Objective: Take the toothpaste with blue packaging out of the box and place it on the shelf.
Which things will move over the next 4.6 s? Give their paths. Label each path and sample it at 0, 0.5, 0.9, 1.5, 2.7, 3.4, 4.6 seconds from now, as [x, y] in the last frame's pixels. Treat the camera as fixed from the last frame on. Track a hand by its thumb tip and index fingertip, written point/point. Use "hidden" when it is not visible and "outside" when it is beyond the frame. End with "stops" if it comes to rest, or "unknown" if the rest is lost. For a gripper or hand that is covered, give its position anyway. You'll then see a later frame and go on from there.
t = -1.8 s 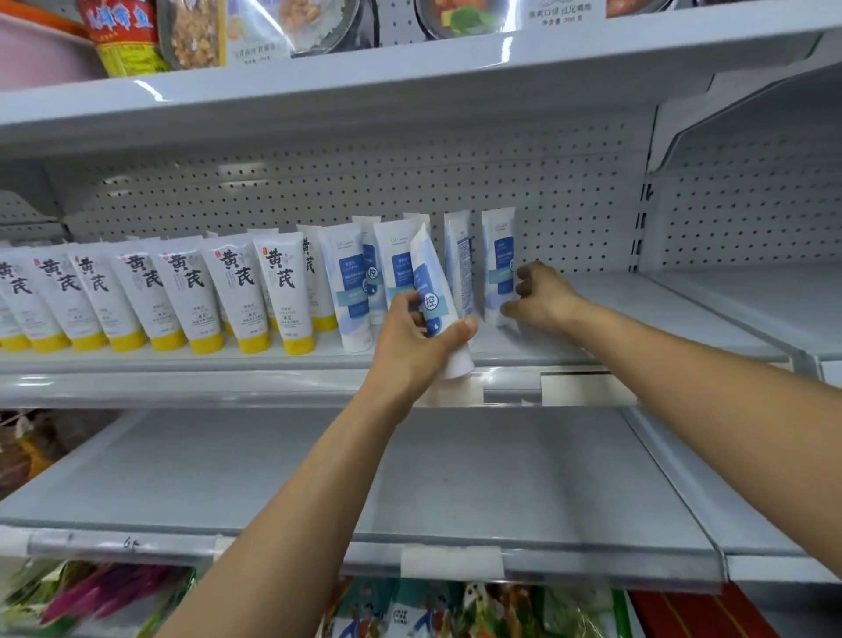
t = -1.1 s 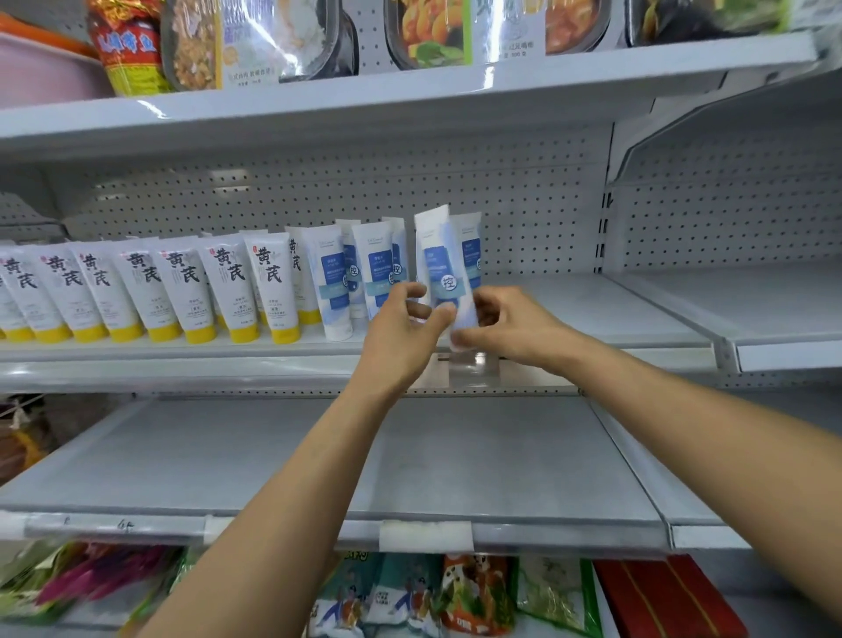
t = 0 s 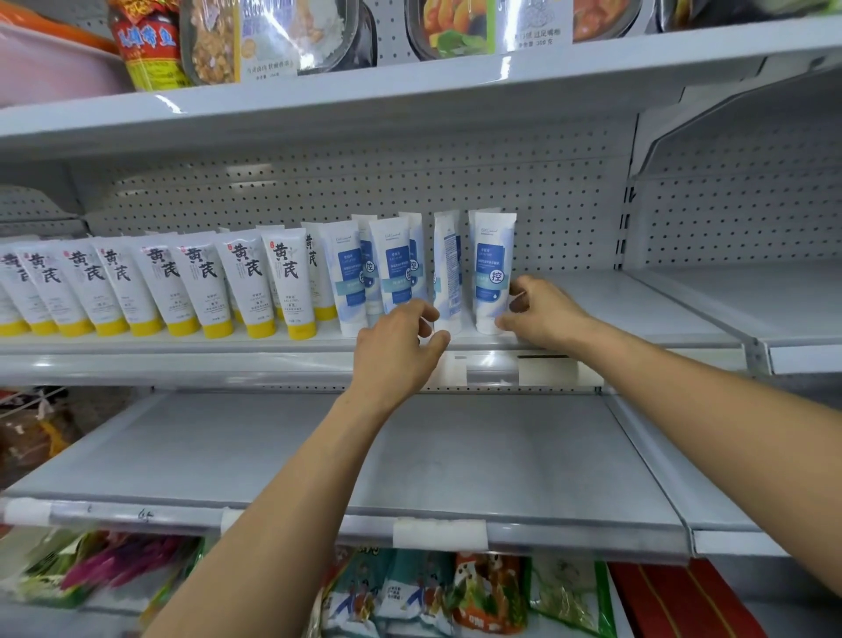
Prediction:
blue and white toothpaste tube: outside outside outside outside outside outside [397, 454]
blue and white toothpaste tube: hidden hidden hidden outside outside outside [332, 488]
left hand: [445, 328]/[436, 316] [380, 469]/[371, 446] [152, 592]/[152, 568] outside outside outside [363, 488]/[347, 473]
right hand: [495, 321]/[503, 296] [452, 435]/[443, 401] [196, 548]/[195, 515] outside outside outside [410, 487]/[407, 463]

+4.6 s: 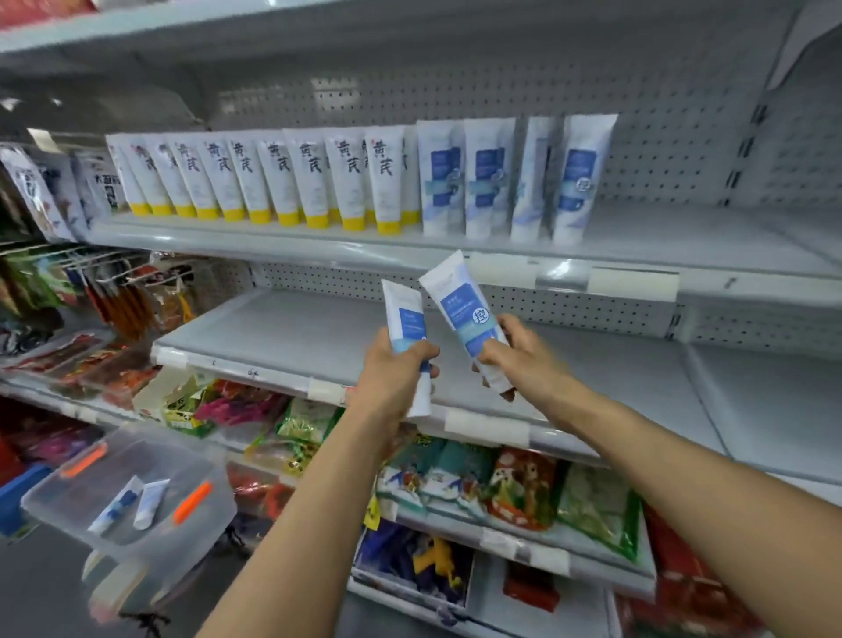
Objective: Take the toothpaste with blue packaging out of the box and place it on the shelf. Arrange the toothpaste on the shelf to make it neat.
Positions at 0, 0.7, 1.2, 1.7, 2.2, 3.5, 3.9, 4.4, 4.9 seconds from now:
blue and white toothpaste tube: [468, 320] [657, 155] [632, 178] [625, 173] [642, 112] [642, 112] [642, 112] hidden hidden
blue and white toothpaste tube: [409, 345] [526, 221] [534, 196] [536, 188] [546, 199] [631, 187] stops
left hand: [434, 350]/[422, 339] [546, 226]/[535, 206] [550, 211]/[540, 186] [554, 200]/[544, 175] [571, 192]/[566, 185] [564, 226]/[560, 221] [554, 231]/[549, 222] [508, 311]/[503, 301] [253, 406]/[250, 398]
right hand: [475, 351]/[474, 335] [622, 192]/[632, 178] [604, 216]/[629, 188] [593, 208]/[613, 184] [641, 201]/[639, 193] [598, 229]/[623, 197] [636, 209]/[668, 189] [548, 306]/[544, 289] [286, 381]/[285, 370]

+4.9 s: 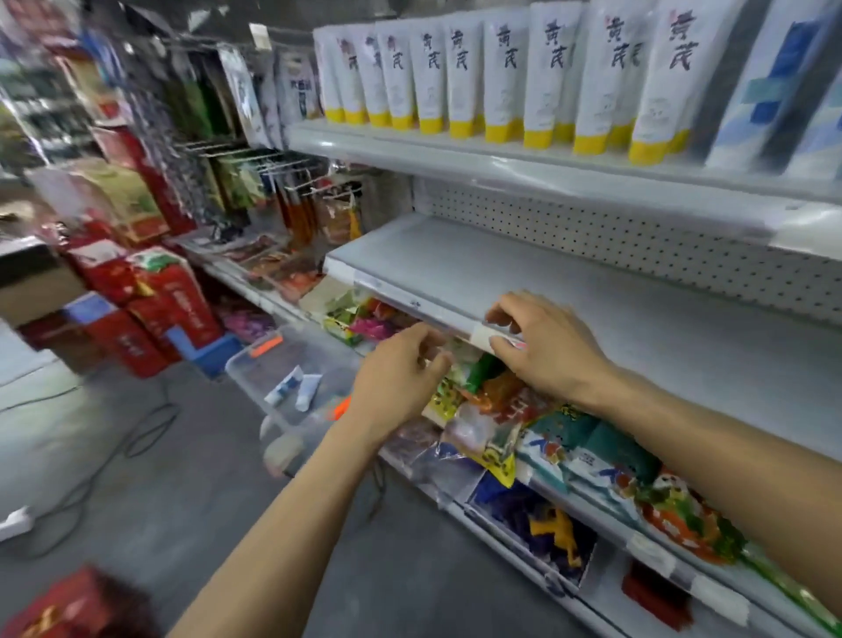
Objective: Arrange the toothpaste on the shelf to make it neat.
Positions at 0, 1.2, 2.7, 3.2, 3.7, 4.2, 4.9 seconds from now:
blue and white toothpaste tube: [308, 391] [308, 391] [301, 351] [359, 328] [595, 363] outside outside
blue and white toothpaste tube: [284, 385] [282, 364] [274, 353] [322, 326] [512, 352] outside outside
left hand: [449, 353]/[444, 342] [272, 356]/[269, 358] [272, 355]/[267, 360] [323, 324]/[323, 336] [523, 350]/[523, 366] outside outside
right hand: [490, 333]/[488, 321] [295, 359]/[297, 361] [299, 357]/[302, 363] [364, 329]/[362, 340] [588, 380]/[593, 380] outside outside

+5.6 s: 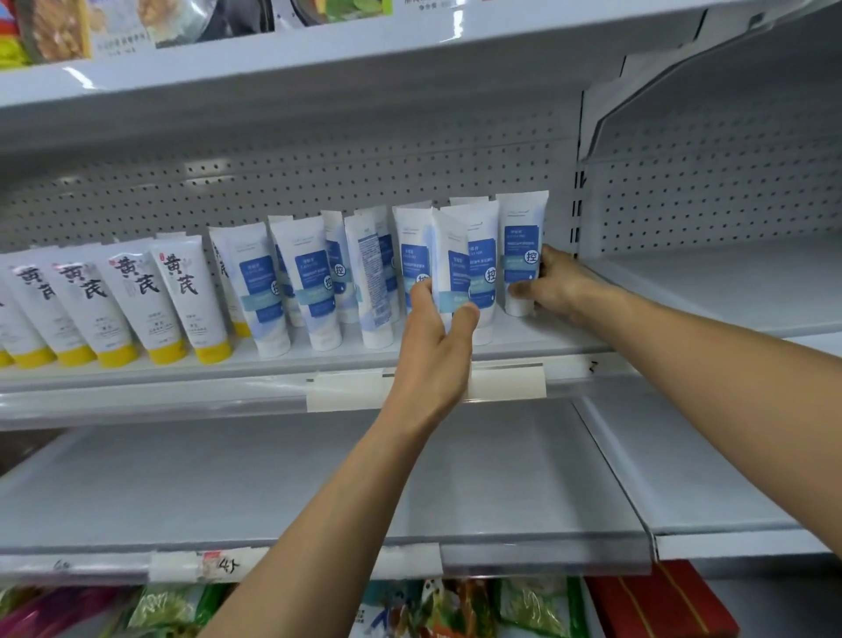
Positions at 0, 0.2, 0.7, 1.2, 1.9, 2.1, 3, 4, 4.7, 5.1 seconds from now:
blue and white toothpaste tube: hidden hidden hidden hidden hidden hidden hidden hidden [424, 216] [431, 238]
blue and white toothpaste tube: hidden hidden hidden hidden [465, 199] [465, 199] [474, 222] stops
blue and white toothpaste tube: [522, 253] [521, 252] [522, 217] [522, 217] [522, 217] [522, 217] [527, 209] [524, 215] [525, 222] [525, 222]
blue and white toothpaste tube: [451, 276] [455, 277] [502, 264] [543, 262] [534, 271] stops
left hand: [468, 301]/[459, 278] [472, 295]/[463, 280] [518, 275]/[522, 260] [466, 266]/[461, 240] [422, 190]/[430, 173] [424, 151]/[436, 134] [486, 219]/[481, 208] [483, 222]/[482, 211] [434, 224]/[412, 223] [434, 227]/[431, 211]
right hand: [505, 289]/[513, 261] [514, 293]/[530, 264] [512, 335]/[491, 309] [525, 309]/[529, 271] [545, 211]/[545, 230] [567, 168]/[569, 174] [517, 220]/[518, 213] [516, 222]/[511, 211] [454, 204]/[449, 201] [458, 222]/[467, 213]

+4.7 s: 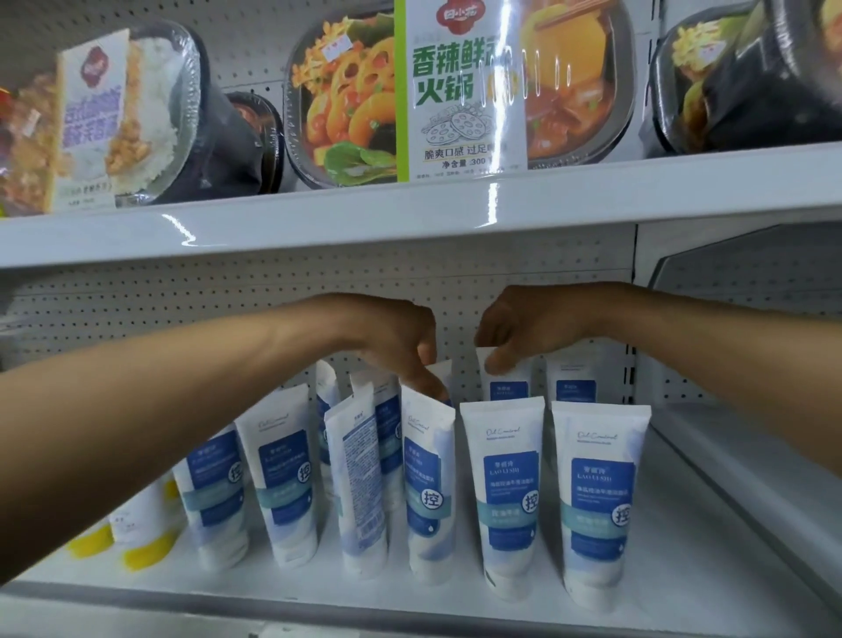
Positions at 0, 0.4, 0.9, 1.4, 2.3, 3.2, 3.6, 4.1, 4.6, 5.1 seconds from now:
blue and white toothpaste tube: [441, 381] [451, 395] [452, 395] [453, 395] [446, 385] [444, 387] [442, 388] [440, 402] stops
blue and white toothpaste tube: [384, 428] [384, 428] [384, 428] [384, 428] [377, 391] [391, 389] [385, 389] [384, 402] stops
blue and white toothpaste tube: [328, 424] [328, 424] [328, 424] [328, 424] [328, 424] [328, 424] [328, 424] [349, 419] [347, 390] [347, 387]
left hand: [452, 397]/[426, 383] [455, 383]/[452, 356] [457, 379]/[459, 355] [452, 380]/[460, 357] [398, 389]/[392, 375] [406, 378]/[412, 365] [395, 332]/[397, 333] [342, 394]/[357, 383] [348, 382]/[358, 359] [348, 384]/[360, 367]
right hand: [481, 366]/[475, 352] [486, 382]/[497, 375] [485, 380]/[488, 374] [486, 382]/[490, 378] [426, 377]/[435, 372] [426, 379]/[432, 377] [414, 364]/[416, 353] [368, 383]/[387, 379] [366, 384]/[367, 381] [369, 384]/[373, 380]

